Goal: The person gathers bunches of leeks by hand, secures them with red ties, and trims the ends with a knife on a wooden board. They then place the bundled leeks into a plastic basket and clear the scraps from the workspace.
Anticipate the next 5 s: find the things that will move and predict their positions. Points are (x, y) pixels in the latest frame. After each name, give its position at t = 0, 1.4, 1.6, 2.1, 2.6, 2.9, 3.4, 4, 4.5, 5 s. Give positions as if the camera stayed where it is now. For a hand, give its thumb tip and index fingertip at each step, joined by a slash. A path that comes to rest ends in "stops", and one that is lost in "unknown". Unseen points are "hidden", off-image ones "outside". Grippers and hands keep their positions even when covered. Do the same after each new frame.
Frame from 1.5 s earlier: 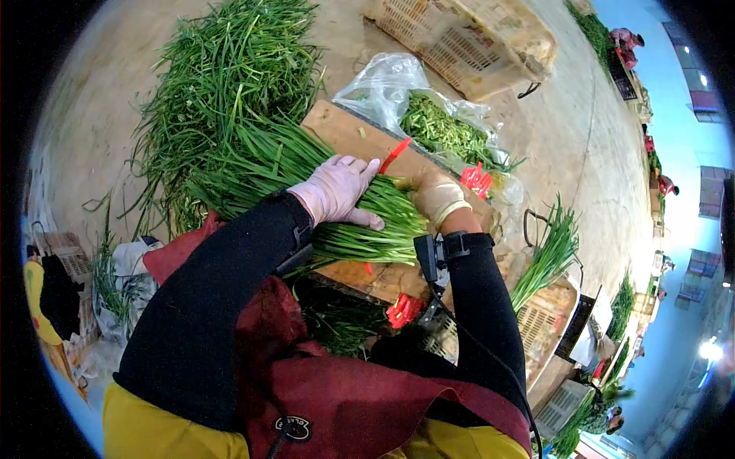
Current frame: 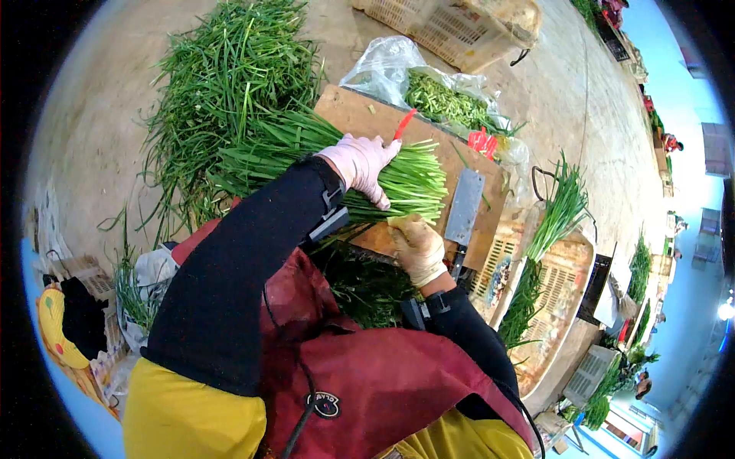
red tie: (403, 126) (403, 126) (403, 126) (403, 126) (396, 129) (397, 148) (400, 158) (405, 162) stops
left hand: (382, 205)/(396, 139) (395, 199)/(405, 124) (395, 199)/(412, 125) (393, 202)/(393, 133) (394, 200)/(384, 143) (395, 189)/(393, 133) (391, 187)/(403, 135) (392, 189)/(400, 143) (395, 185)/(400, 148) (396, 179)/(405, 155)
right hand: (392, 227)/(392, 219) (436, 161)/(430, 151) (434, 163)/(430, 153) (414, 122)/(421, 105) (390, 133)/(399, 133) (394, 158)/(397, 157) (404, 175)/(404, 162) (393, 171)/(394, 166) stops

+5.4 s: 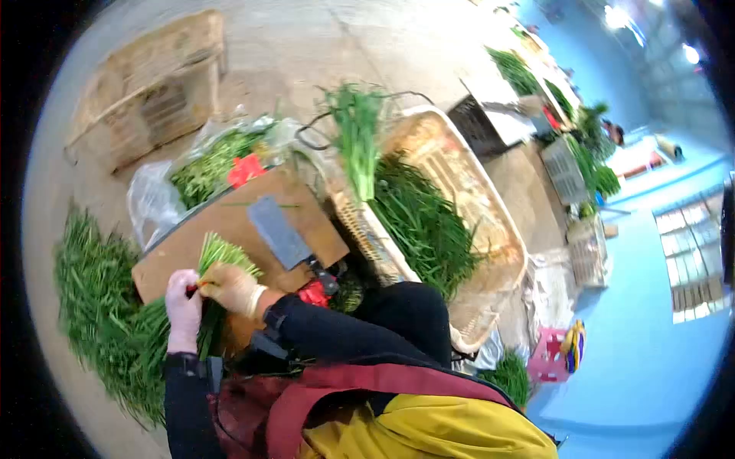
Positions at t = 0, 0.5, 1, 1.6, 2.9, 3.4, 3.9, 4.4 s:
bunch of green leeks: (195, 308) (203, 311) (201, 310) (198, 314) (200, 316) (198, 319) (172, 333) (173, 326)
red tie: (197, 285) hidden hidden hidden hidden hidden (214, 300) (219, 302)
left hand: (197, 285)/(193, 278) (193, 272)/(195, 275) (192, 269)/(190, 273) (190, 266)/(191, 271) (200, 266)/(197, 265) (212, 302)/(214, 277) (216, 305)/(213, 289) (217, 305)/(210, 299)
right hand: (202, 289)/(203, 282) (204, 291)/(202, 288) (203, 287)/(199, 282) (202, 289)/(199, 282) (208, 298)/(204, 292) (220, 302)/(216, 301) (208, 267)/(205, 260) (211, 283)/(214, 277)

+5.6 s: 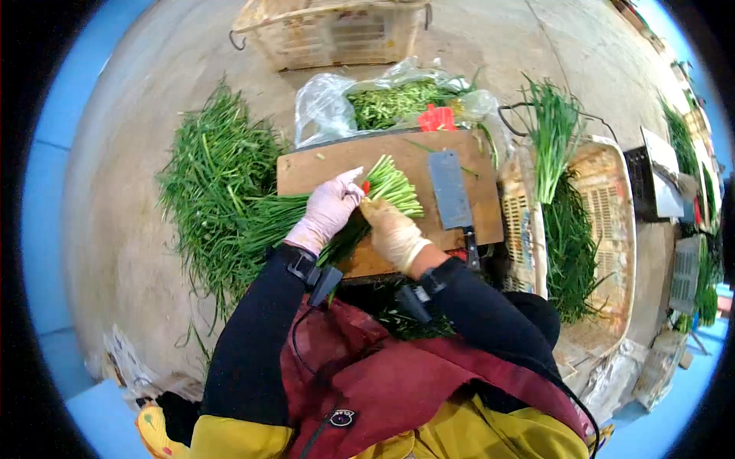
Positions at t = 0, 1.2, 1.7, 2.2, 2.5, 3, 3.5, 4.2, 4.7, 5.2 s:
bunch of green leeks: (316, 218) (318, 220) (321, 228) (316, 235) (319, 232) (324, 227) (326, 230) (333, 242) stops
red tie: (365, 189) (362, 205) (368, 217) (370, 222) (366, 215) (367, 215) (372, 217) (382, 232) (383, 233) (383, 239)
left hand: (358, 191)/(364, 176) (364, 214)/(343, 168) (370, 243)/(354, 176) (371, 248)/(356, 179) (365, 249)/(345, 178) (361, 245)/(346, 189) (361, 254)/(359, 191) (383, 264)/(381, 192) stops
right hand: (371, 220)/(362, 205) (445, 218)/(451, 191) (435, 208)/(433, 187) (390, 198)/(390, 194) (445, 181)/(448, 181) (450, 285)/(447, 276) (417, 269)/(416, 258) (426, 230)/(418, 218) (430, 226)/(426, 220) (455, 218)/(449, 210)

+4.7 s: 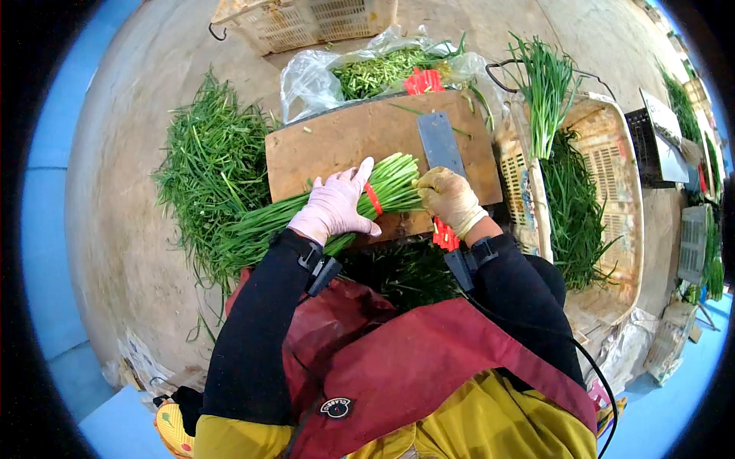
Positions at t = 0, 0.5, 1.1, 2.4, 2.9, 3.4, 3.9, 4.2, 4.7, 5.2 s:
bunch of green leeks: (322, 213) (325, 216) (327, 218) (311, 174) (309, 192) (307, 192) (312, 191) (317, 189) (334, 202) (336, 202)
red tie: (373, 199) (374, 204) (375, 207) (357, 170) (354, 188) stops
left hand: (375, 231)/(368, 156) (373, 232)/(368, 160) (370, 229)/(365, 160) (366, 186)/(355, 117) (364, 205)/(353, 138) (362, 204)/(355, 139) (364, 204)/(355, 138) (365, 202)/(362, 138) (362, 206)/(365, 137) (354, 209)/(361, 142)
right hand: (422, 188)/(418, 181) (448, 178)/(441, 170) (408, 167)/(410, 164) (457, 191)/(467, 151) (405, 181)/(401, 171) (395, 180)/(390, 172) (420, 168)/(421, 159) (397, 188)/(402, 183) (406, 180)/(406, 173) (589, 153)/(591, 157)

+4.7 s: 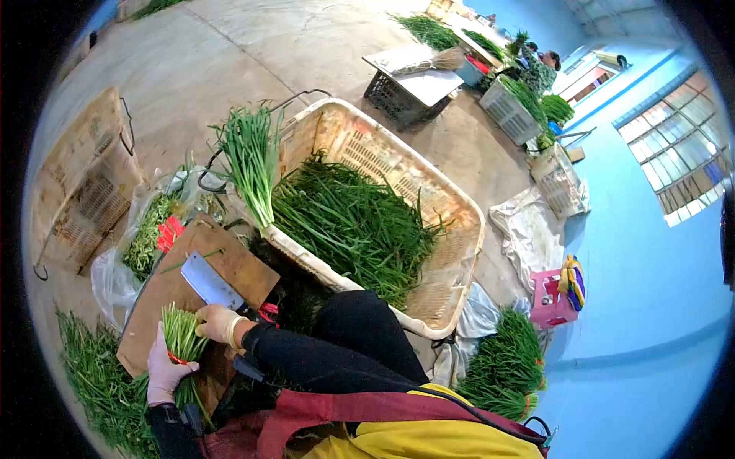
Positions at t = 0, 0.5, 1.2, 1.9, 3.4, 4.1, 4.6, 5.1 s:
bunch of green leeks: (178, 379) (180, 378) (181, 367) (172, 374) (170, 381) (171, 384) (166, 388) (166, 400)
cleaver with black handle: (214, 285) (214, 285) (214, 285) (214, 285) (179, 322) (186, 322) (179, 318) (214, 314)
left hand: (195, 367)/(158, 318) (192, 374)/(159, 322) (193, 368)/(160, 324) (204, 355)/(159, 311) (199, 344)/(171, 325) (188, 340)/(170, 325) (193, 347)/(164, 327) (188, 391)/(145, 350)
right hand: (199, 328)/(199, 321) (262, 208)/(267, 208) (425, 123)/(430, 117) (230, 304)/(219, 279) (222, 346)/(181, 311) (218, 337)/(183, 306) (218, 338)/(184, 307) (240, 300)/(226, 294)

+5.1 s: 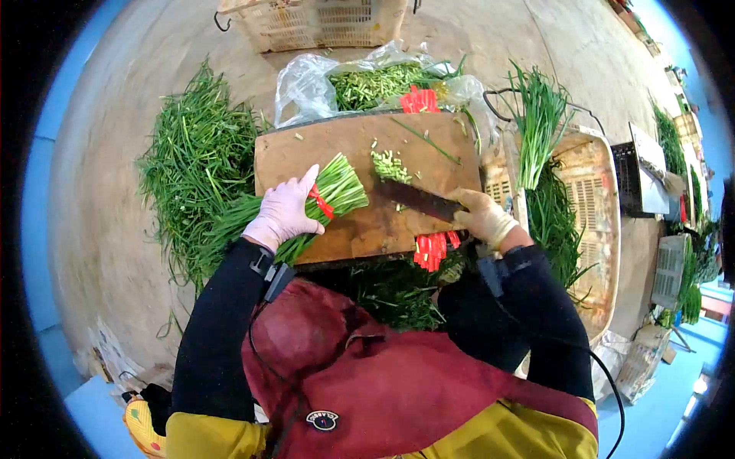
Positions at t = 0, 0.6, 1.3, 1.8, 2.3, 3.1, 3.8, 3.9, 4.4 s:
bunch of green leeks: (281, 218) (261, 203) (262, 247) (298, 366) (345, 375) (463, 383) (520, 419) (523, 420) (565, 403)
red tie: (322, 202) (277, 181) (305, 211) (334, 325) (174, 284) (499, 352) (541, 408) (544, 409) (612, 389)
cleaver with black handle: (418, 201) (381, 136) (387, 161) stops
left hand: (318, 232)/(310, 162) (278, 203)/(279, 153) (282, 245)/(313, 195) (316, 376)/(338, 296) (263, 389)/(261, 233) (472, 451)/(498, 385) (507, 433)/(571, 392) (509, 433)/(570, 390) (489, 423)/(533, 382)
right hand: (456, 215)/(445, 198) (408, 157)/(403, 135) (388, 231)/(378, 206) (441, 271)/(441, 251) (422, 426)/(464, 326) (469, 377)/(478, 331) (500, 436)/(540, 375) (506, 439)/(544, 375) (581, 418)/(593, 396)

